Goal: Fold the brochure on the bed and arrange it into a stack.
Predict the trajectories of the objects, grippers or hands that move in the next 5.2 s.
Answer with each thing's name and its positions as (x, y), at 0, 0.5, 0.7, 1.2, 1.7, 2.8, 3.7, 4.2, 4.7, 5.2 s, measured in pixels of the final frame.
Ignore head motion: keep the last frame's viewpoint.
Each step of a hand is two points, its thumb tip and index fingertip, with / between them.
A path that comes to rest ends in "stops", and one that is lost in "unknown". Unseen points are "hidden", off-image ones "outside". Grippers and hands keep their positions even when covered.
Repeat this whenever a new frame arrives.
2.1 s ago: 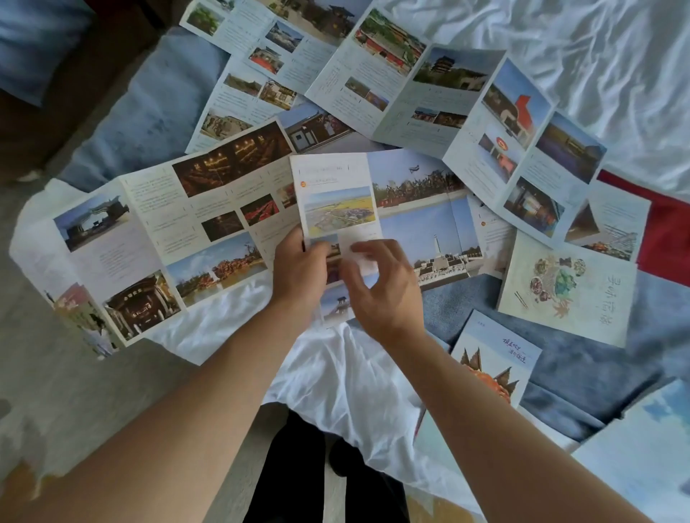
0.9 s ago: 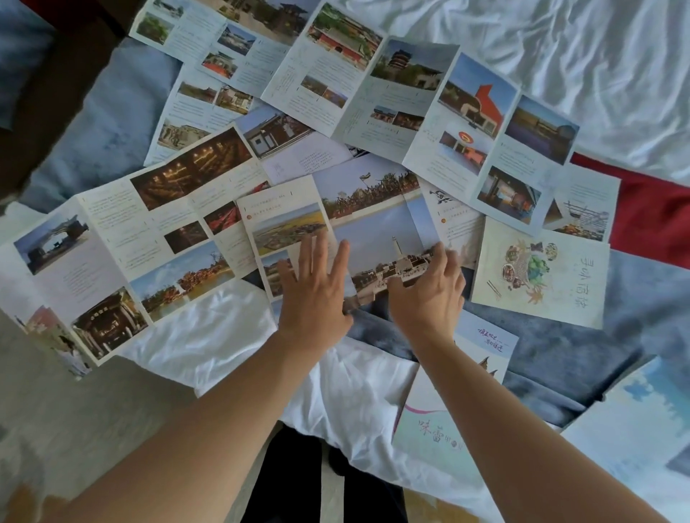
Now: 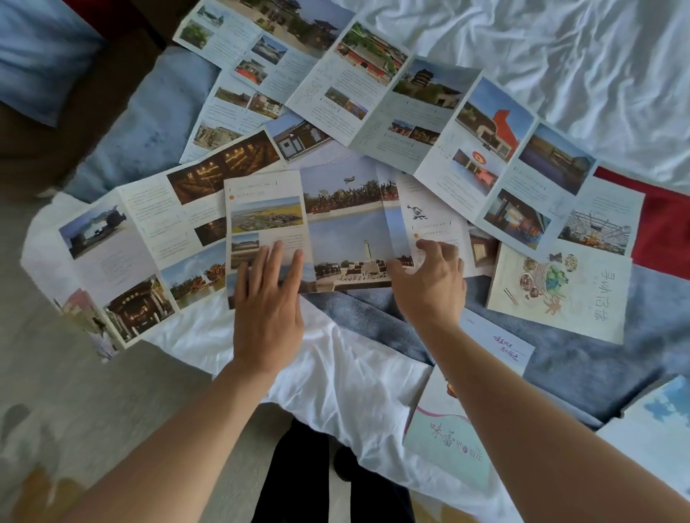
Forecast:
pink brochure with red monument cover: (367, 226) (338, 230) (333, 231) (327, 231) (327, 236) (271, 245) (222, 244) (239, 219) (337, 215) (474, 356)
left hand: (289, 293)/(294, 252) (276, 304)/(248, 249) (280, 299)/(233, 249) (227, 266)/(184, 239) (211, 262)/(200, 251) (216, 266)/(200, 249) (197, 250)/(195, 243) (217, 229)/(233, 230) (318, 231)/(283, 209) (441, 345)/(452, 323)
right hand: (394, 257)/(418, 242) (334, 274)/(376, 254) (325, 273)/(373, 256) (321, 264)/(357, 248) (352, 272)/(349, 254) (324, 263)/(358, 231) (238, 274)/(264, 248) (235, 276)/(260, 248) (364, 260)/(374, 195) (490, 393)/(514, 340)

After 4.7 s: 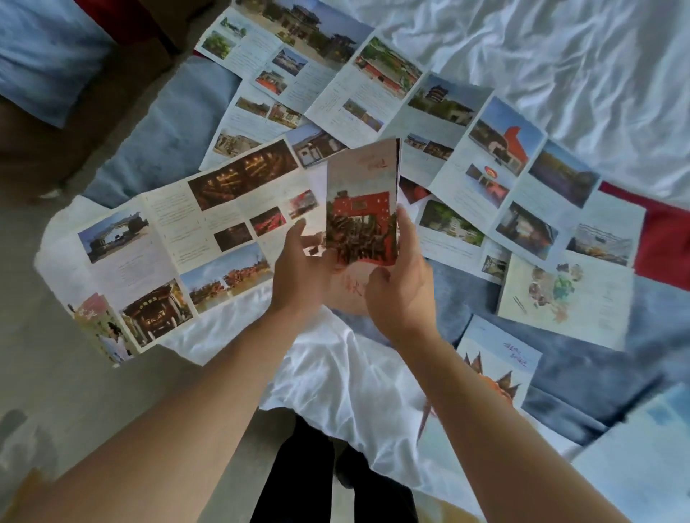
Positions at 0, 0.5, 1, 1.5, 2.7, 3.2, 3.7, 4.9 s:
pink brochure with red monument cover: (361, 224) (498, 366) (495, 405) stops
cream booklet with food illustration: (566, 299) (566, 299) (566, 299) (566, 299) (563, 294) (565, 295) (604, 356) (689, 449)
white and teal skyline brochure sleeve: (647, 453) (647, 453) (647, 453) (647, 453) (647, 453) (647, 453) (647, 453) (578, 451)
left hand: (340, 240)/(304, 217) (457, 352)/(467, 331) (451, 398)/(466, 370) (456, 410)/(475, 367) (483, 363)/(481, 353) (486, 356)/(483, 345) (554, 347)/(553, 340) (607, 437)/(597, 424)
right hand: (387, 269)/(399, 207) (505, 400)/(528, 348) (495, 433)/(515, 405) (482, 413)/(502, 370) (550, 329)/(554, 337) (563, 312)/(561, 327) (633, 383)/(648, 375) outside

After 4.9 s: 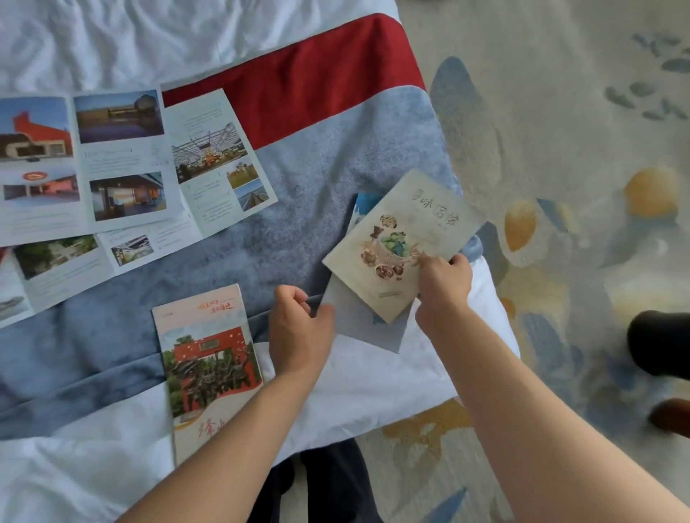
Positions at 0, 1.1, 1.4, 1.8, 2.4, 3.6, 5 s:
cream booklet with food illustration: (403, 245) (418, 263) (426, 265) (420, 259) (422, 250) (390, 243) (235, 296)
white and teal skyline brochure sleeve: (361, 313) (309, 305) (302, 297) (259, 257) (285, 255) (338, 281) (194, 373)
left hand: (324, 302)/(306, 302) (263, 262)/(236, 225) (359, 360)/(335, 294) (289, 336)/(285, 281) (338, 305)/(290, 257) (371, 336)/(332, 274) (183, 380)/(164, 340)
right hand: (425, 265)/(429, 253) (445, 284)/(443, 253) (454, 289)/(452, 264) (443, 282)/(444, 257) (450, 274)/(453, 261) (380, 272)/(368, 266) (250, 365)/(251, 312)

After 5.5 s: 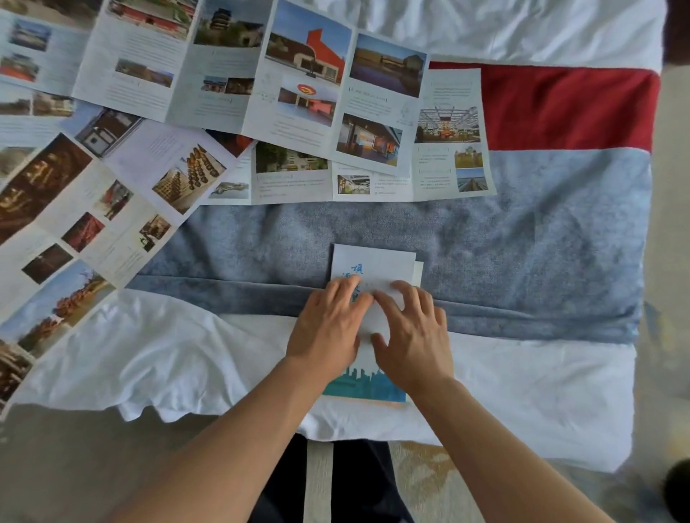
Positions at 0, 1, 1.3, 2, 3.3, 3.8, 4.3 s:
pale green brochure with horse statue cover: (185, 67) (185, 67) (233, 89) (290, 176) (287, 193) (269, 178) (235, 206)
left hand: (354, 332)/(368, 294) (246, 236)/(252, 242) (219, 218)/(228, 224) (224, 218)/(227, 220) (175, 256)/(125, 245) (191, 213)/(201, 220) (142, 241)/(120, 220)
right hand: (376, 339)/(378, 297) (248, 141)/(263, 122) (268, 143)/(272, 141) (361, 237)/(365, 236) (280, 223)/(275, 195) (221, 259)/(216, 223) (291, 238)/(324, 204)

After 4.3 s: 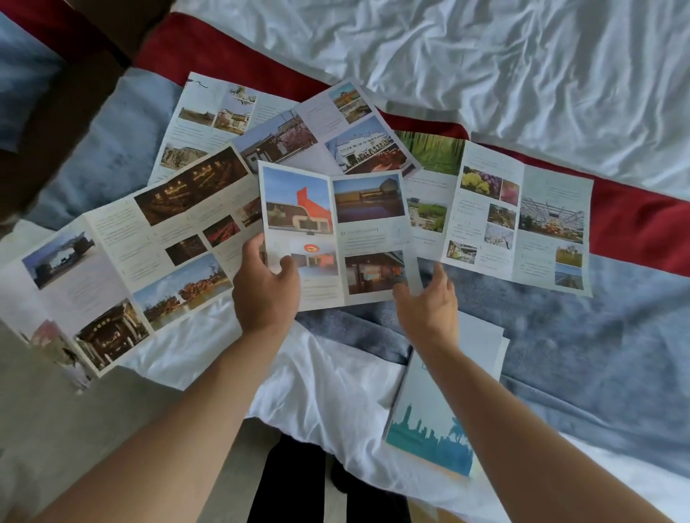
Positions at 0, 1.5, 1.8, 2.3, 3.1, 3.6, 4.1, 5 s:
pale green brochure with horse statue cover: (337, 237) (455, 368) (457, 389) (434, 327) stops
lavender brochure with wine jar cover: (210, 221) (210, 221) (210, 221) (210, 221) (210, 221) (210, 221) (192, 231) (181, 238)
left hand: (285, 256)/(270, 233) (421, 362)/(426, 315) (422, 387)/(433, 351) (429, 394)/(437, 350) (357, 332)/(350, 318) (205, 334)/(182, 303) (79, 316)/(39, 326) (10, 350)/(28, 362)
right hand: (400, 285)/(432, 262) (469, 402)/(498, 353) (468, 412)/(493, 372) (450, 387)/(461, 351) (357, 310)/(358, 282) (187, 316)/(175, 266) (165, 326)/(148, 268) (172, 329)/(157, 278)

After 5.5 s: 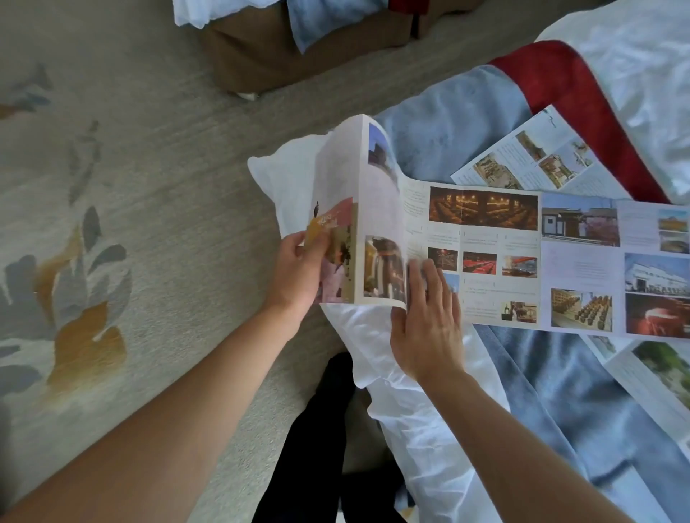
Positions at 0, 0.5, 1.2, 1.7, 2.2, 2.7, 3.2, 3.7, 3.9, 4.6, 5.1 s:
lavender brochure with wine jar cover: (474, 250) (500, 247) (504, 248) (533, 244) (523, 257) (533, 260) (511, 261) (545, 291) (548, 311) (585, 494) outside
left hand: (320, 226)/(324, 241) (358, 219)/(346, 224) (365, 229)/(385, 237) (455, 248)/(453, 231) (457, 230)/(450, 215) (493, 195)/(492, 181) (489, 219)/(480, 206) (584, 266)/(558, 250) (577, 302)/(575, 265) (599, 481)/(623, 471) outside/(611, 514)
right hand: (396, 302)/(417, 263) (455, 301)/(462, 273) (415, 296)/(425, 263) (469, 310)/(495, 262) (540, 291)/(581, 272) (578, 275)/(622, 270) (624, 267)/(640, 270) (633, 325)/(647, 287) (623, 351)/(646, 308) outside outside

